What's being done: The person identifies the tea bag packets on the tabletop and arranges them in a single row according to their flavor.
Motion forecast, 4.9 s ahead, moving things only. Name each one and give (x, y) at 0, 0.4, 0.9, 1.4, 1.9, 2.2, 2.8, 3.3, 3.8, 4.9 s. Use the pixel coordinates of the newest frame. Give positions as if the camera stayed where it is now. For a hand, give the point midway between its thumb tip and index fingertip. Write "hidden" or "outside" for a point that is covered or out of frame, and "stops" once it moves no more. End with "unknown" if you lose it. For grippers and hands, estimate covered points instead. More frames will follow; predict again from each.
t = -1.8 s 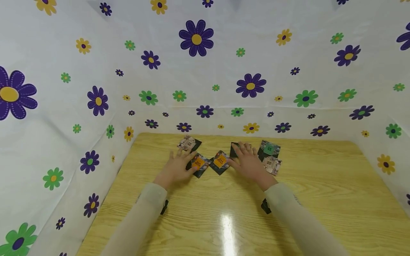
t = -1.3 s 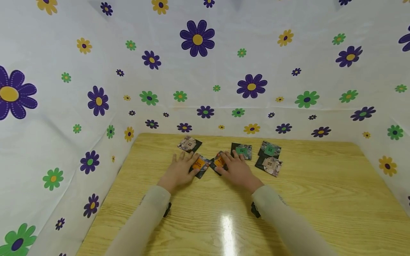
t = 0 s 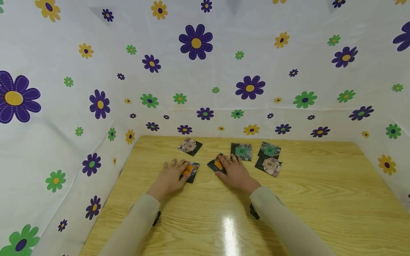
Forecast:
orange-label tea packet: (188, 171) (178, 176) (171, 177) stops
orange-label tea packet: (219, 164) (219, 165) (218, 164) (219, 164) (218, 165) (214, 167) (207, 172) (200, 175) (197, 177) (193, 178)
left hand: (191, 167) (181, 172) (174, 172) (174, 172) unknown
right hand: (218, 163) (218, 162) (218, 162) (220, 161) (219, 162) (215, 164) (208, 169) (200, 173) (197, 175) (192, 176)

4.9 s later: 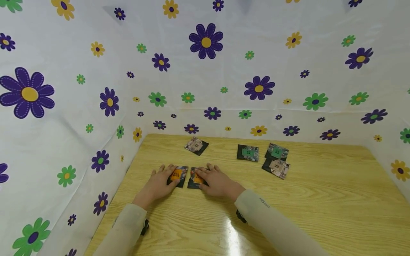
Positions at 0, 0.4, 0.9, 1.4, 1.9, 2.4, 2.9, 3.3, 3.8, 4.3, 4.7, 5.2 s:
green-label tea packet: (248, 153) (248, 153) (248, 153) (248, 153) (248, 153) (248, 153) (248, 153) (248, 153) (244, 155) (242, 159) (239, 163) (236, 166)
right hand: (198, 176) (198, 176) (198, 176) (215, 168) (242, 161) (251, 155) (249, 153) (247, 151) (243, 154) (241, 157) (238, 160) unknown

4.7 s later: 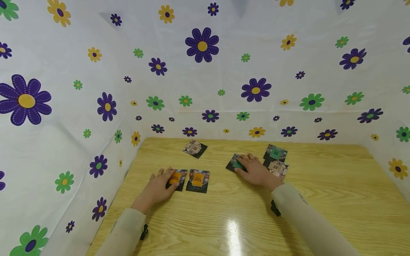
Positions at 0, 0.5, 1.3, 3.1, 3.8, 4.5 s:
green-label tea packet: (238, 164) (235, 168) (229, 175) (224, 185) stops

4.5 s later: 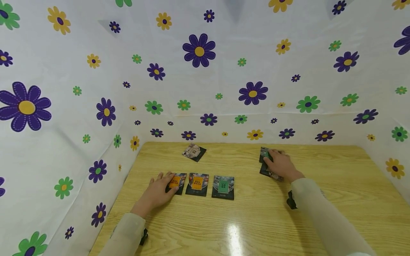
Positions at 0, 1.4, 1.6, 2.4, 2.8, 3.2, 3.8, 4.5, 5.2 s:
green-label tea packet: (270, 156) (252, 168) (251, 168) (253, 171) (252, 173) (250, 177) (248, 180) (247, 186) (246, 188)
right hand: (265, 154) (247, 164) (248, 164) (251, 169) (250, 172) (248, 175) (246, 179) (244, 184) (244, 187)

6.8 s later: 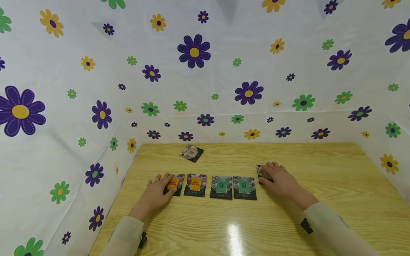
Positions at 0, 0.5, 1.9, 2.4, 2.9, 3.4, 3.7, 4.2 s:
beige-label tea packet: (268, 175) (268, 175) (273, 183) (275, 186) stops
right hand: (260, 171) (263, 171) (268, 179) (269, 183) (270, 184) (268, 181) (255, 170) (219, 156)

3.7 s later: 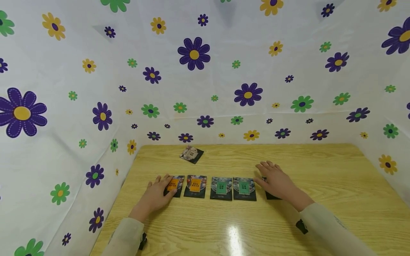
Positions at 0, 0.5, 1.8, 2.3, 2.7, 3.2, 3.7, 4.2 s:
beige-label tea packet: (192, 154) (192, 154) (191, 154) (194, 154) (199, 155) (206, 155) (207, 157) (212, 158)
right hand: (255, 171) (219, 157) (189, 155) (194, 155) (201, 156) (206, 157) (208, 155) (213, 156)

